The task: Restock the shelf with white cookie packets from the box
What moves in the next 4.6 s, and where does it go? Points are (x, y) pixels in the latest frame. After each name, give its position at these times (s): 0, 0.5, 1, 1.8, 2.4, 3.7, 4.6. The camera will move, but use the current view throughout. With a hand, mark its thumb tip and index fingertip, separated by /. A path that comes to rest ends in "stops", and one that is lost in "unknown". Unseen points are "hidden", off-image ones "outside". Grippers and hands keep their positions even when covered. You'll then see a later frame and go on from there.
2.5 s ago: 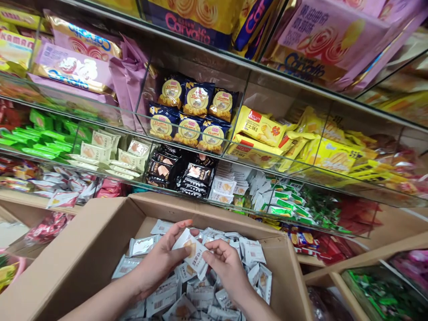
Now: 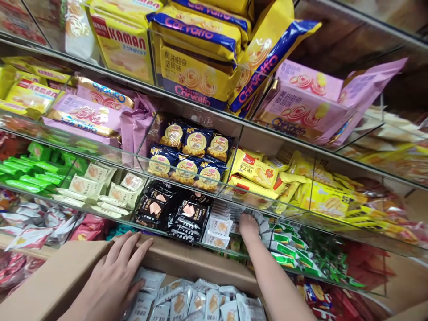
left hand: (140, 268)/(151, 239) (141, 268)/(152, 238) (144, 270)/(153, 238) (190, 316)/(195, 306) outside/(187, 281) (134, 259)/(137, 235) (136, 258)/(137, 231)
right hand: (247, 217)/(243, 218) outside unknown

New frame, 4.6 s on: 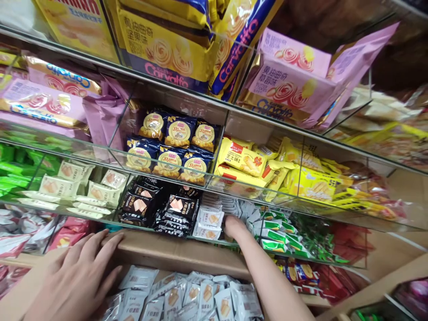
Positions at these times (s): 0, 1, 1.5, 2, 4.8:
white cookie packet: hidden hidden hidden outside (234, 212)
left hand: (118, 263)/(119, 234) (128, 274)/(138, 244) unknown

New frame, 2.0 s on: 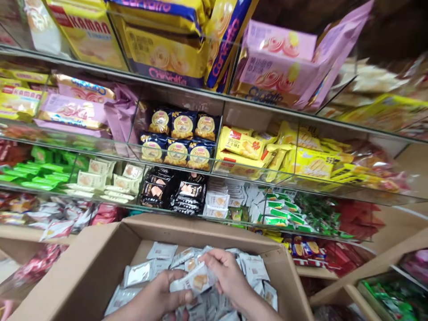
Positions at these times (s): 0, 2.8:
white cookie packet: (195, 280) (237, 195)
left hand: (195, 296)/(193, 294) (188, 275)/(182, 273)
right hand: (202, 256)/(198, 266) (237, 192)/(239, 189)

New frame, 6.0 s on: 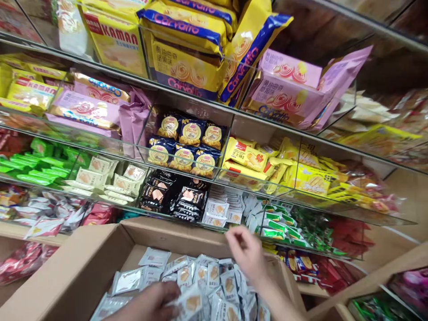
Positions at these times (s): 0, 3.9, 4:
right hand: (229, 235)/(228, 232) (236, 219)/(235, 218) (208, 263)/(209, 247)

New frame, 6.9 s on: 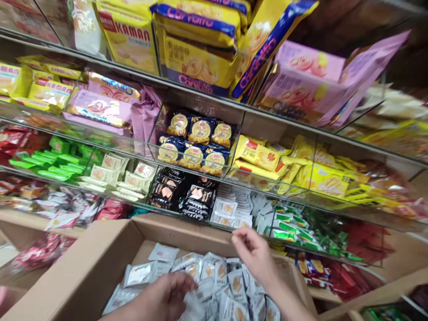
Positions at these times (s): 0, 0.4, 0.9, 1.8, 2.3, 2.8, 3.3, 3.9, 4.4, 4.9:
white cookie packet: (193, 306) (201, 298) (255, 211) (240, 221) hidden hidden hidden hidden hidden hidden
white cookie packet: hidden hidden hidden hidden hidden (194, 302) (199, 279) (199, 279) (259, 212) hidden
left hand: (196, 310)/(197, 296) (200, 291)/(197, 272) (198, 295)/(194, 296) (184, 317)/(191, 316) unknown
right hand: (234, 237)/(233, 234) (198, 308)/(196, 292) (259, 218)/(255, 209) (245, 226)/(242, 218) (241, 218)/(240, 219) outside/(198, 285) (205, 294)/(201, 282) (201, 292)/(208, 284) (266, 212)/(264, 209) (256, 212)/(252, 212)

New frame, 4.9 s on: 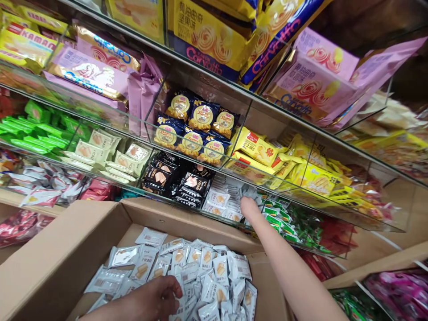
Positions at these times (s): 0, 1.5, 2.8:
white cookie packet: hidden (202, 297) (254, 211)
left hand: (173, 311)/(180, 299) (179, 309)/(188, 277) (183, 266)/(186, 259)
right hand: (246, 205)/(241, 205) (209, 289)/(213, 288) (257, 216)/(258, 211)

